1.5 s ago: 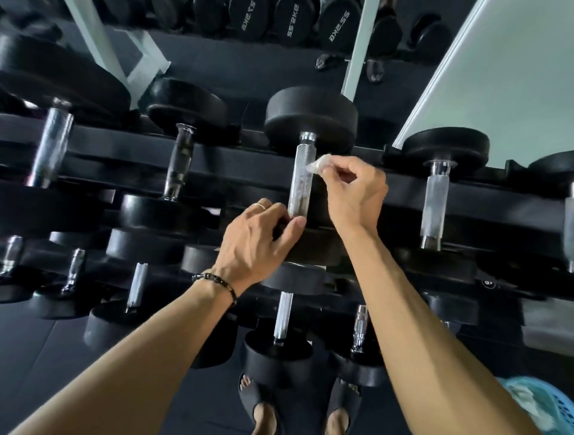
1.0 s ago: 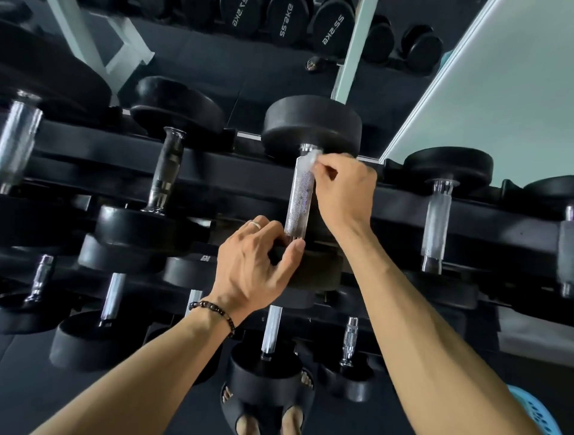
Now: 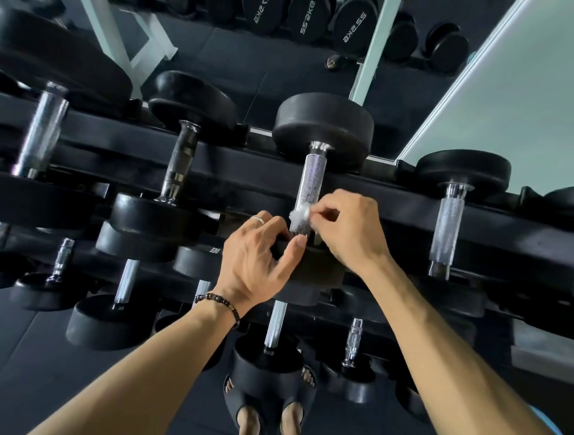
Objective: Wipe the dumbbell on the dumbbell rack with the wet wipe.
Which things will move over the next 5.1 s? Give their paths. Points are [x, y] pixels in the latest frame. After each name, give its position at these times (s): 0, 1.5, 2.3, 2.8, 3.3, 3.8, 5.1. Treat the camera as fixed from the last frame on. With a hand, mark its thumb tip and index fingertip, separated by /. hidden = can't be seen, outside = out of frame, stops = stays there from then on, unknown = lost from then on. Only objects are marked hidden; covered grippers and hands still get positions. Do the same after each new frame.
crumpled white wet wipe: [300, 216] [321, 193] [327, 168] [314, 227] [326, 177] [309, 220] [292, 194]
right hand: [311, 209]/[308, 212] [321, 185]/[319, 188] [319, 163]/[324, 152] [315, 232]/[306, 225] [324, 186]/[316, 169] [317, 229]/[303, 215] [310, 208]/[301, 193]

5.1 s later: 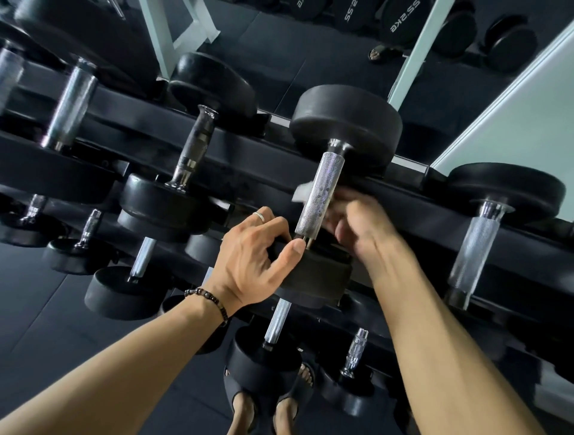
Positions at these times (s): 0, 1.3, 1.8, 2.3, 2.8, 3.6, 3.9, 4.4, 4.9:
crumpled white wet wipe: [305, 193] [313, 208] [330, 157] [326, 195] [324, 199] [322, 194] [319, 209] [336, 155] [327, 162]
left hand: [298, 234]/[283, 249] [319, 200]/[323, 203] [341, 155]/[333, 157] [339, 191]/[319, 190] [338, 198]/[316, 196] [332, 198]/[311, 193] [330, 213]/[308, 208] [343, 151]/[326, 155] [328, 165]/[321, 165]
right hand: [322, 210]/[315, 192] [312, 203]/[311, 202] [347, 243]/[334, 229] [345, 248]/[328, 228] [345, 245]/[327, 230] [336, 244]/[328, 231] [333, 245]/[328, 232] [337, 243]/[332, 230] [339, 242]/[331, 229]

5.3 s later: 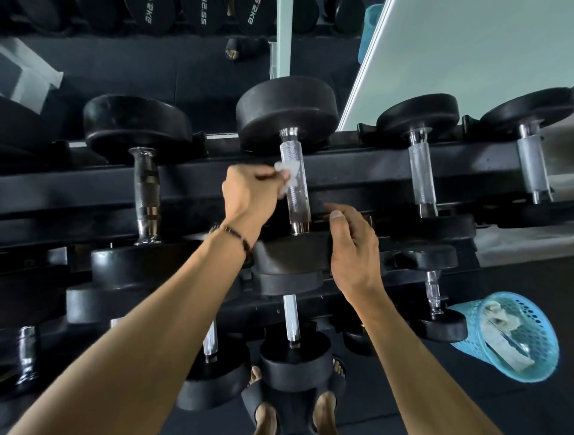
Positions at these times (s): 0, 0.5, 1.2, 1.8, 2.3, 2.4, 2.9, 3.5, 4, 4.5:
crumpled white wet wipe: [288, 174] [299, 199] [291, 200] [286, 186] [285, 194] [280, 157] [284, 189] [293, 175] [293, 179] [300, 209]
left hand: [289, 170]/[285, 175] [302, 191]/[289, 194] [290, 204]/[284, 200] [283, 192]/[287, 182] [286, 205]/[293, 192] [279, 173]/[283, 156] [285, 205]/[291, 190] [283, 192]/[295, 173] [287, 197]/[302, 181] [282, 214]/[302, 202]
right hand: [338, 210]/[319, 207] [339, 210]/[318, 207] [336, 214]/[319, 212] [325, 212]/[318, 207] [333, 214]/[317, 208] stops

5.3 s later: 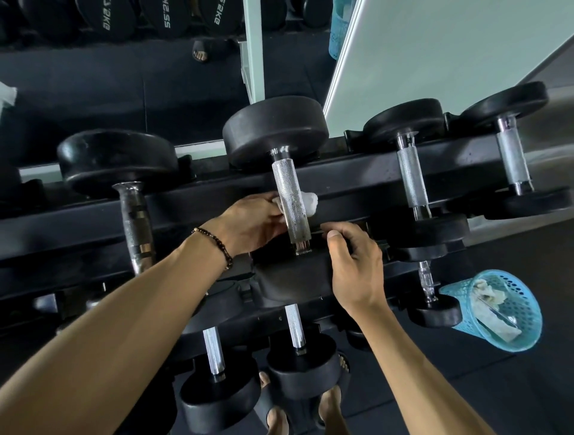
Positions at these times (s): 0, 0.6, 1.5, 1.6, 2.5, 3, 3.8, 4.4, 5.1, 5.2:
crumpled white wet wipe: [301, 204] [259, 230] [142, 279] [142, 266] [129, 227] [129, 240] [141, 242] [145, 239] [146, 211] [150, 219]
left hand: [289, 217]/[304, 204] [253, 230]/[257, 221] [119, 272]/[129, 267] [96, 271]/[101, 269] [105, 300]/[125, 290] [107, 297]/[123, 293] [105, 299]/[119, 295] [106, 299]/[113, 297] [112, 294]/[123, 291] [114, 293]/[123, 292]
right hand: [337, 231]/[318, 226] [303, 222]/[294, 208] [148, 276]/[142, 274] [146, 261]/[139, 265] [133, 217]/[135, 231] [146, 232]/[137, 247] [149, 238]/[139, 252] [149, 231]/[139, 245] [146, 202]/[137, 215] [156, 218]/[144, 232]

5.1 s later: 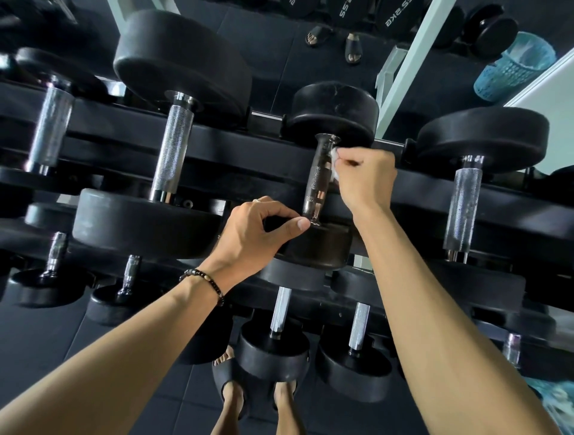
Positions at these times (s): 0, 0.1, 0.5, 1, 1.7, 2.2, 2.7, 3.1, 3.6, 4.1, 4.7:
crumpled white wet wipe: [335, 164] [334, 172] [326, 209] [335, 176] [334, 185] [309, 171] [305, 186] [305, 173] [340, 197] [325, 145] [333, 158]
left hand: [309, 218]/[304, 220] [308, 218]/[304, 221] [308, 219]/[304, 221] [308, 216]/[304, 220] [307, 217]/[303, 220] [309, 218]/[305, 222] [308, 217]/[305, 221] [309, 218]/[303, 222] [315, 217]/[312, 205] [332, 142]/[326, 145] [320, 162]/[329, 165]
right hand: [339, 157]/[328, 164] [336, 174]/[325, 181] [326, 219]/[320, 216] [335, 186]/[322, 171] [336, 191]/[325, 176] [325, 188]/[310, 170] [326, 190]/[309, 179] [328, 185]/[309, 170] [350, 195]/[340, 182] [342, 211]/[337, 202] [339, 217]/[322, 221]

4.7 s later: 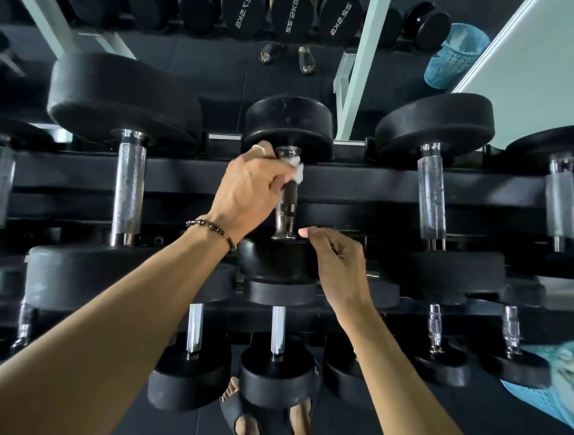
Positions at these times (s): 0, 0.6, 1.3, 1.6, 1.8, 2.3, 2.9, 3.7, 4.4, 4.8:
crumpled white wet wipe: [295, 170] [290, 191] [291, 220] [290, 222] [286, 191] [288, 221] [286, 168] [280, 186] [272, 202] [273, 215]
left hand: [283, 175]/[293, 177] [285, 191]/[288, 190] [290, 218]/[286, 218] [286, 228]/[283, 226] [286, 189]/[279, 192] [287, 227]/[281, 226] [284, 170]/[279, 171] [277, 181]/[278, 177] [278, 201]/[276, 194] [271, 218]/[277, 211]
right hand: [312, 227]/[296, 234] [312, 228]/[295, 237] [299, 238]/[319, 218] [300, 237]/[319, 217] [298, 236]/[317, 218] [299, 237]/[314, 221] [302, 237]/[308, 223] [303, 237]/[305, 226] stops

